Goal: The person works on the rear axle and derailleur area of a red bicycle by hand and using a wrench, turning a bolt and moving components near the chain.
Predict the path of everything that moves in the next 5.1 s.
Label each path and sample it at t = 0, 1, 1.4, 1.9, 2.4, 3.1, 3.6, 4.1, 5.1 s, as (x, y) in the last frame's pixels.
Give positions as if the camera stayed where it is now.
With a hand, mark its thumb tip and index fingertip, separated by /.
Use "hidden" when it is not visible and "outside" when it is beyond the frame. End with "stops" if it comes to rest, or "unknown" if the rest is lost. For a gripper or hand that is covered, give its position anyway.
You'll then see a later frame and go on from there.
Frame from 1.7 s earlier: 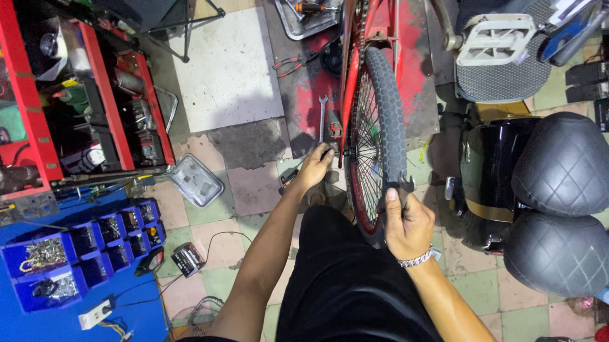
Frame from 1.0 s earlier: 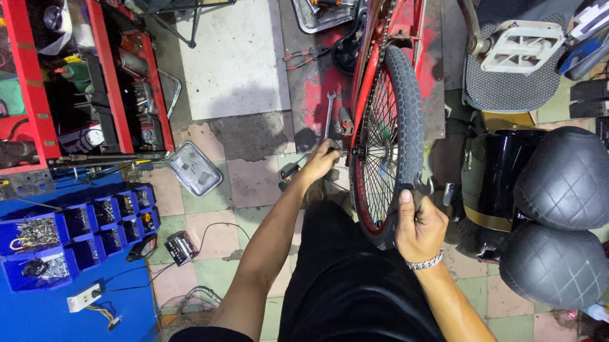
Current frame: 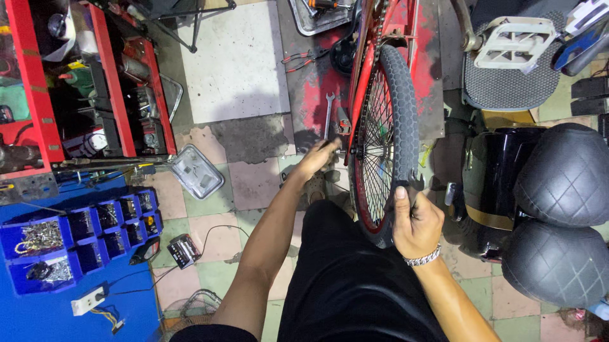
left hand: (338, 141)/(336, 152) (337, 141)/(335, 155) (338, 141)/(333, 155) (330, 148)/(331, 150) (333, 145)/(333, 152) (337, 155)/(335, 148) (334, 145)/(331, 161) (337, 158)/(336, 149) (342, 144)/(334, 157)

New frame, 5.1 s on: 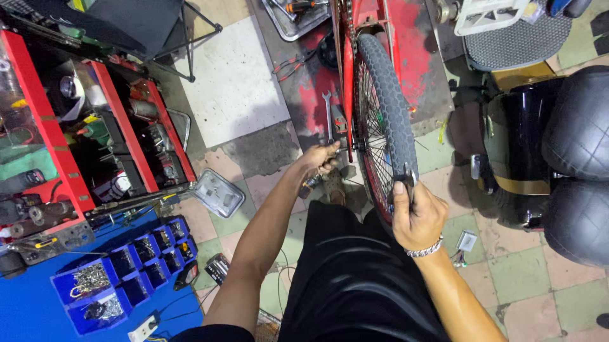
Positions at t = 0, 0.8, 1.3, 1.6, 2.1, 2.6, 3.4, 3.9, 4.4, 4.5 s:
steel open-end wrench: (410, 182) (413, 183) (413, 180) (395, 181) (341, 188) stops
left hand: (341, 143)/(337, 158) (337, 145)/(338, 157) (344, 144)/(341, 160) (337, 155)/(335, 147) (336, 178)/(337, 185) (338, 168)/(341, 172) (339, 161)/(338, 170) (339, 165)/(342, 173) stops
right hand: (400, 184)/(402, 190) (401, 183)/(405, 191) (401, 180)/(407, 195) (388, 183)/(399, 195) (342, 208)/(344, 209) (343, 215)/(350, 207) (339, 205)/(346, 204) (341, 212)/(346, 210) (346, 217)/(353, 209) (344, 217)/(352, 204)

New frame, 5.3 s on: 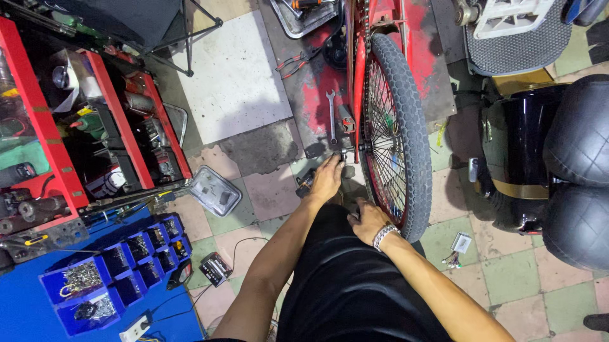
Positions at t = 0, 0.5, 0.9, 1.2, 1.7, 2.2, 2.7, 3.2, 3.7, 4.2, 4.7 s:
steel open-end wrench: (344, 171) (343, 163) (339, 152) (338, 150) (325, 127) (339, 131) (353, 176) (338, 153) (358, 130) (334, 137) (322, 132)
left hand: (341, 163)/(340, 156) (341, 162)/(339, 152) (334, 147)/(341, 151) (341, 147)/(343, 149) (341, 150)/(339, 149) (344, 158)/(343, 145) (359, 197)/(364, 200) (337, 158)/(339, 152) (345, 128)/(341, 112) (329, 134)/(317, 118) (317, 114)/(313, 108)
right hand: (349, 217)/(358, 198) (350, 216)/(357, 198) (348, 215)/(357, 198) (346, 206)/(353, 188) (351, 187)/(358, 171) (330, 130)/(342, 98) (368, 216)/(367, 203) (363, 212)/(365, 198) (402, 190)/(436, 159) (407, 193)/(442, 162) (397, 190)/(432, 164)

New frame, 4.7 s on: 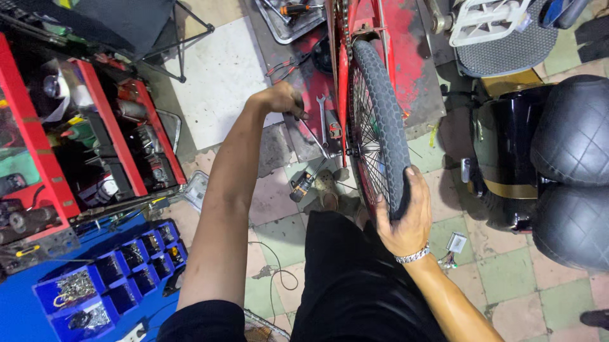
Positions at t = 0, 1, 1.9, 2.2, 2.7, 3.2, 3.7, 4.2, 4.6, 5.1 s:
steel open-end wrench: (312, 135) (314, 136) (319, 136) (322, 138) (340, 172) (345, 173) (331, 161) (320, 137) (327, 156) (336, 181)
left hand: (306, 118)/(302, 112) (304, 105)/(300, 111) (309, 93)/(300, 83) (318, 111)/(311, 110) (342, 176)/(327, 171) (347, 183)/(343, 187) (333, 171)/(328, 166) (312, 127)/(309, 112) (342, 164)/(341, 164) (348, 204)/(341, 200)
right hand: (382, 195)/(414, 169) (376, 194)/(407, 170) (379, 199)/(410, 175) (381, 204)/(411, 178) (393, 204)/(421, 175) (397, 207)/(426, 178) (387, 193)/(414, 163) (386, 192)/(414, 167) (391, 201)/(417, 174) (389, 201)/(417, 176)

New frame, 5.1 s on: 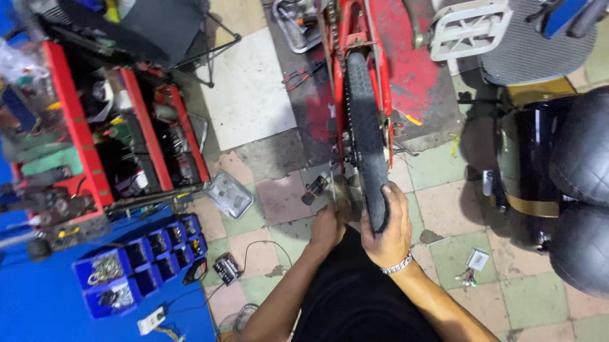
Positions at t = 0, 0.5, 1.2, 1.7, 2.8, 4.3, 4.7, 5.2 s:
steel open-end wrench: (333, 188) (326, 168) (324, 167) hidden (331, 186) (321, 170) (320, 143) (313, 174)
left hand: (343, 211)/(337, 207) (330, 159)/(325, 158) (324, 188)/(321, 189) (329, 165)/(332, 157) (342, 206)/(336, 208) (325, 170)/(321, 167) (305, 130)/(297, 129) (302, 179)/(293, 182)
right hand: (367, 210)/(390, 186) (364, 206)/(387, 184) (360, 206)/(383, 183) (366, 208)/(389, 187) (363, 212)/(386, 189) (360, 214)/(382, 192) (360, 214)/(384, 194) (362, 223)/(385, 199)

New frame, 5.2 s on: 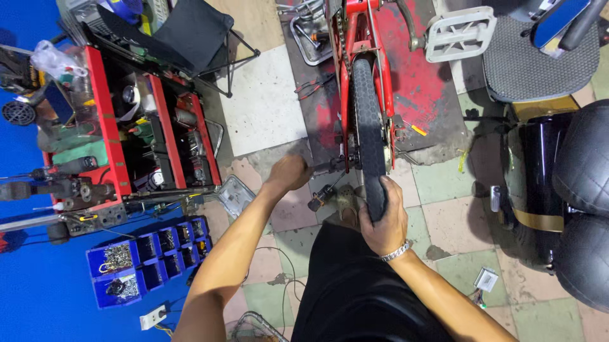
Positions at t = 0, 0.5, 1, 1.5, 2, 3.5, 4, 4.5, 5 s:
steel open-end wrench: (322, 166) (338, 157) (340, 158) (335, 172) (333, 162) (336, 181) (325, 141) (331, 186) (333, 155)
left hand: (311, 169)/(303, 173) (328, 150)/(326, 148) (339, 145)/(335, 144) (339, 191)/(332, 192) (338, 162)/(336, 159) (344, 199)/(343, 194) (315, 118)/(314, 115) (339, 211)/(335, 210) (333, 136)/(336, 132)
right hand: (365, 204)/(387, 177) (369, 211)/(391, 184) (370, 213)/(391, 187) (367, 203)/(389, 179) (362, 199)/(382, 176) (362, 204)/(383, 183) (360, 204)/(382, 183) (354, 207)/(375, 185) (357, 208)/(379, 187)

